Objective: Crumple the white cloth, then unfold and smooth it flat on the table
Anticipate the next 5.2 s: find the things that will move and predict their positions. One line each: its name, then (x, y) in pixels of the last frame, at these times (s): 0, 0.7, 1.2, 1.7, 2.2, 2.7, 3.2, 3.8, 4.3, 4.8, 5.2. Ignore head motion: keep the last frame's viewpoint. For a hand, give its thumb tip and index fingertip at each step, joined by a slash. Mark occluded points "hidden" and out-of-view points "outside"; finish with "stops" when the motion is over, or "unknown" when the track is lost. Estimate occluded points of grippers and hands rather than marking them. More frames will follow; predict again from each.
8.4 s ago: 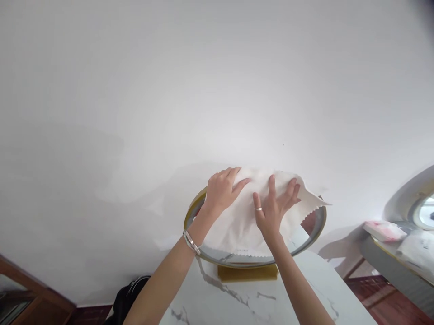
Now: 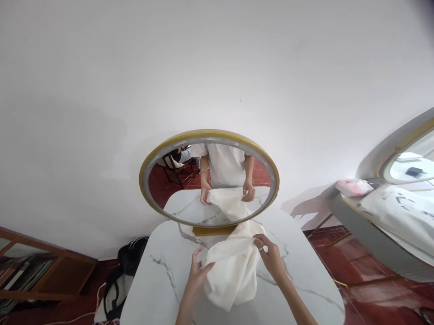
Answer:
white cloth: (234, 265) (232, 279) (233, 283) (248, 279) (250, 280) (253, 280) (253, 257) (259, 280) (293, 283) (281, 281) (279, 269)
left hand: (214, 258)/(203, 249) (198, 290)/(204, 284) (199, 308)/(204, 310) (201, 269)/(205, 270) (208, 268)/(204, 271) (207, 278)/(204, 281) (203, 240)/(205, 238) (207, 282)/(220, 287) (243, 240)/(247, 228) (256, 265)/(257, 253) (256, 236)/(247, 223)
right hand: (257, 240)/(254, 241) (261, 284)/(250, 275) (258, 263)/(252, 261) (291, 245)/(286, 246) (291, 252)/(290, 255) (303, 266)/(294, 270) (313, 224)/(309, 225) (383, 290)/(362, 278) (326, 234)/(317, 223) (293, 266)/(289, 251) (275, 238)/(274, 225)

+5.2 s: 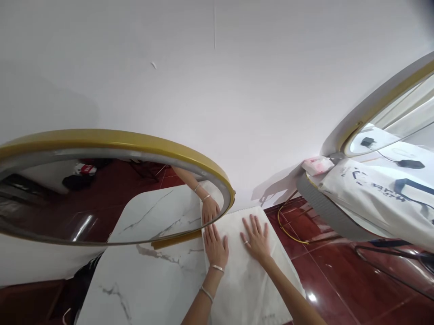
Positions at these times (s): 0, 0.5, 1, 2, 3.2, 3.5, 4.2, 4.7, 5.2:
white cloth: (245, 266) (242, 249) (245, 256) (245, 255) (251, 271) (252, 248) (243, 276) (240, 276) (195, 290)
right hand: (243, 233)/(243, 218) (234, 213)/(234, 202) (250, 237)/(247, 221) (257, 254)/(257, 236) (263, 261)/(259, 244) (264, 244)/(262, 227) (255, 275)/(253, 256) (255, 286)/(249, 266) (210, 307)/(203, 281)

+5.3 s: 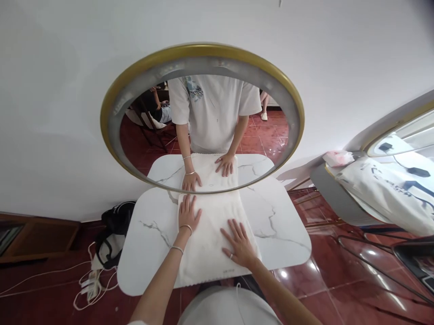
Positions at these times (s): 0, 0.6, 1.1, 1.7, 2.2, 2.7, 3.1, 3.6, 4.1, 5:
white cloth: (214, 237) (225, 238) (196, 239) (206, 236) (169, 244) (169, 246) (172, 226) (170, 238) (175, 221) (167, 226)
left hand: (200, 209)/(196, 197) (235, 212)/(235, 198) (204, 214)/(206, 200) (230, 214)/(227, 198) (195, 217)/(194, 201) (171, 214)/(170, 202) (172, 198)/(171, 188) (169, 210)/(168, 198) (172, 197)/(173, 188) (161, 228)/(159, 213)
right hand: (224, 249)/(222, 230) (233, 253)/(232, 232) (195, 281)/(189, 253) (213, 280)/(205, 253) (169, 288)/(163, 260) (180, 219)/(183, 203) (179, 199)/(183, 189) (173, 210)/(176, 198) (177, 191)/(180, 185) (168, 229)/(168, 214)

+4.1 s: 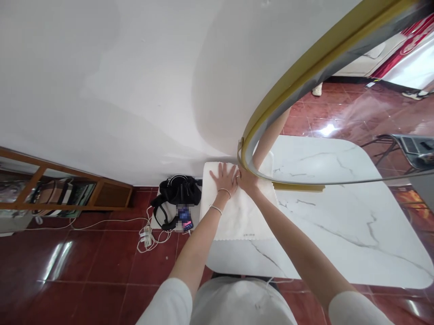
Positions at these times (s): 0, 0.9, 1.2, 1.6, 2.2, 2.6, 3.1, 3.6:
white cloth: (237, 202) (234, 207) (229, 202) (237, 234) (278, 238) (272, 233) (394, 258) outside
left hand: (235, 177)/(234, 167) (227, 208)/(223, 192) (219, 206)/(216, 193) (223, 243)/(221, 227) (253, 220)/(251, 206) (260, 212)/(268, 213) unknown
right hand: (239, 171)/(239, 165) (235, 210)/(235, 195) (231, 206)/(228, 196) (234, 262)/(230, 241) (269, 254)/(270, 235) (262, 245)/(257, 230) (382, 232)/(373, 205) outside

